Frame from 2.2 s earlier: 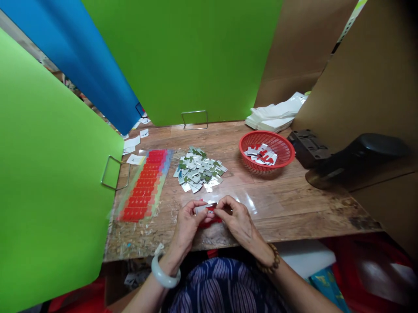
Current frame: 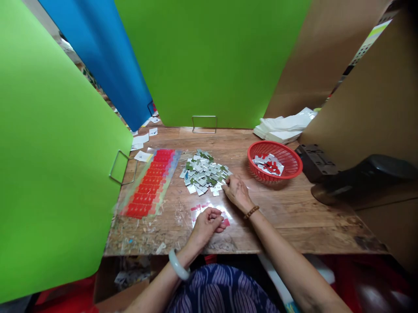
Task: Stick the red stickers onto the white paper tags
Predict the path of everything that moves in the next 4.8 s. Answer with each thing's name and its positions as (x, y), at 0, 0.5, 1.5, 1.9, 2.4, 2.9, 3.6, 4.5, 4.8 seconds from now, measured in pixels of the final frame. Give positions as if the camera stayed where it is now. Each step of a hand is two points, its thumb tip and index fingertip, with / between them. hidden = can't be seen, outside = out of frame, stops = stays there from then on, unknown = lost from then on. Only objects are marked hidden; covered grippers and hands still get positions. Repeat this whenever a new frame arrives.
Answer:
white paper tag: hidden (221, 201) (205, 209) (206, 209) (206, 209) (207, 210) (213, 211) stops
left hand: (226, 216)/(222, 214) (221, 207)/(215, 201) (207, 207)/(204, 205) (209, 208)/(205, 205) (209, 209)/(206, 206) (209, 208)/(207, 205) (215, 209)/(213, 206) stops
right hand: (225, 186)/(226, 184) (231, 198)/(231, 199) (227, 212)/(223, 211) (228, 210)/(224, 209) (223, 213)/(224, 215) (226, 214)/(228, 216) (224, 211)/(224, 214) stops

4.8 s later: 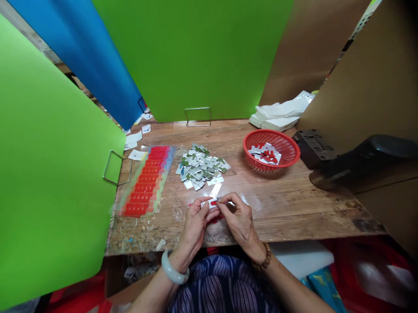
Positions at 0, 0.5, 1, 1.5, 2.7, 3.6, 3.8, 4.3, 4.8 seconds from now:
white paper tag: (215, 190) (215, 190) (215, 190) (215, 190) (215, 190) (214, 206) (213, 206) (211, 205) (209, 206)
right hand: (222, 204)/(221, 206) (221, 205)/(221, 207) (222, 204)/(221, 206) (224, 203)/(222, 205) (249, 169)/(244, 169) (215, 207)/(215, 210) (219, 205)/(217, 204) (229, 215)/(227, 217) (230, 215)/(226, 220)

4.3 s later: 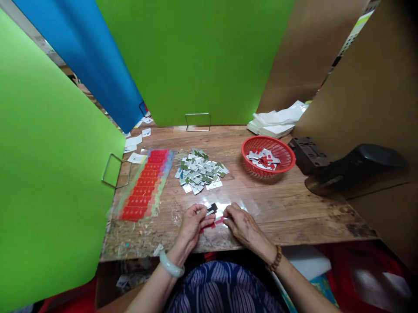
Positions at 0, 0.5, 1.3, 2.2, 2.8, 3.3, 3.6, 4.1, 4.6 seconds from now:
red sticker: hidden hidden (220, 227) (217, 216) stops
left hand: (210, 208)/(205, 210) (210, 212)/(206, 207) (209, 211)/(206, 206) (217, 218)/(214, 210) (219, 216)/(214, 211) (217, 215)/(212, 210) (218, 215)/(212, 210) (219, 215)/(213, 211) (214, 216)/(210, 210)
right hand: (227, 219)/(225, 222) (228, 220)/(224, 224) (226, 225)/(228, 228) (225, 215)/(226, 217) (224, 215)/(224, 217) (224, 214)/(223, 217) (226, 213)/(224, 216) (226, 213)/(224, 216) (227, 207)/(222, 205)

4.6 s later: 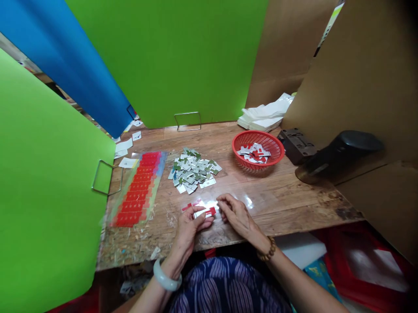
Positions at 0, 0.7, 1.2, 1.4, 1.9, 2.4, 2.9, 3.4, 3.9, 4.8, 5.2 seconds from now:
white paper tag: (204, 213) (249, 160) hidden hidden hidden hidden hidden hidden hidden hidden hidden
red sticker: (210, 212) (246, 164) hidden hidden hidden hidden hidden hidden hidden hidden hidden
white paper tag: hidden hidden hidden hidden (205, 190) (194, 201) (184, 210) (184, 210) (182, 201) (183, 201) (185, 206)
left hand: (209, 213)/(205, 208) (205, 209)/(202, 205) (207, 209)/(204, 207) (207, 210)/(204, 208) (200, 202)/(203, 205) (188, 206)/(185, 203) (186, 211)/(182, 208) (185, 211)/(182, 208) (185, 202)/(182, 199) (186, 203)/(183, 199) (188, 207)/(184, 203)
right hand: (220, 203)/(216, 202) (246, 166)/(238, 168) (194, 182)/(196, 175) (198, 184)/(196, 182) (212, 181)/(209, 181) (206, 204)/(203, 204) (202, 202)/(197, 202) (200, 204)/(196, 201) (202, 201)/(200, 202) (201, 204)/(202, 207) (199, 206)/(201, 207)

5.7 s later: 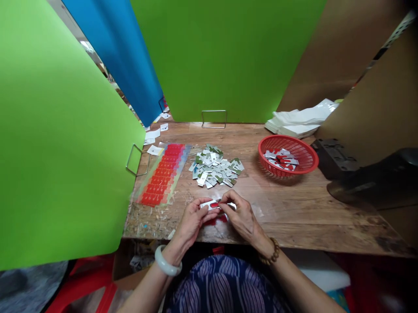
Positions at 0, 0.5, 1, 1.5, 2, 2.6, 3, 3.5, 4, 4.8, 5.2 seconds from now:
white paper tag: (210, 204) (212, 204) (212, 204) (212, 205) (212, 206) (213, 206) (214, 206) (252, 183) hidden hidden hidden
red sticker: (214, 205) (216, 204) (217, 205) (216, 206) (217, 207) (218, 207) (219, 207) (248, 179) hidden hidden hidden
left hand: (211, 206)/(211, 200) (214, 205)/(213, 200) (217, 205)/(214, 200) (216, 206)/(213, 201) (217, 206)/(212, 201) (218, 207)/(213, 202) (218, 206)/(214, 201) (220, 203)/(216, 198) (223, 204)/(219, 201) (206, 194)/(202, 193) (210, 199)/(206, 196)
right hand: (223, 204)/(223, 206) (224, 204)/(223, 205) (224, 205)/(223, 206) (223, 207)/(223, 210) (225, 205)/(224, 208) (226, 205)/(224, 207) (224, 199)/(224, 204) (253, 181)/(253, 184) (219, 182)/(219, 180) (222, 202)/(219, 196) (224, 207)/(222, 210)

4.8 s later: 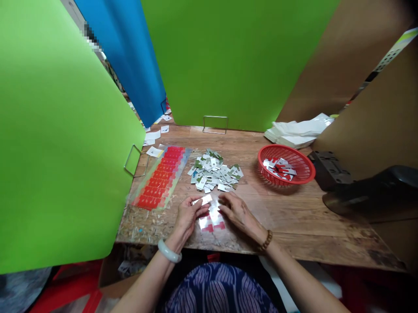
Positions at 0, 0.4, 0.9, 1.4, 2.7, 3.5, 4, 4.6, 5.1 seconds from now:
white paper tag: (203, 201) (206, 203) (205, 203) (205, 204) (213, 209) stops
left hand: (205, 200)/(201, 198) (209, 205)/(204, 201) (208, 205)/(204, 202) (207, 205)/(205, 202) (215, 210)/(213, 205) (220, 209)/(216, 205) (219, 209)/(214, 206) stops
right hand: (222, 208)/(218, 203) (222, 214)/(221, 216) (224, 213)/(218, 214) (222, 216)/(220, 217) (225, 210)/(224, 213) stops

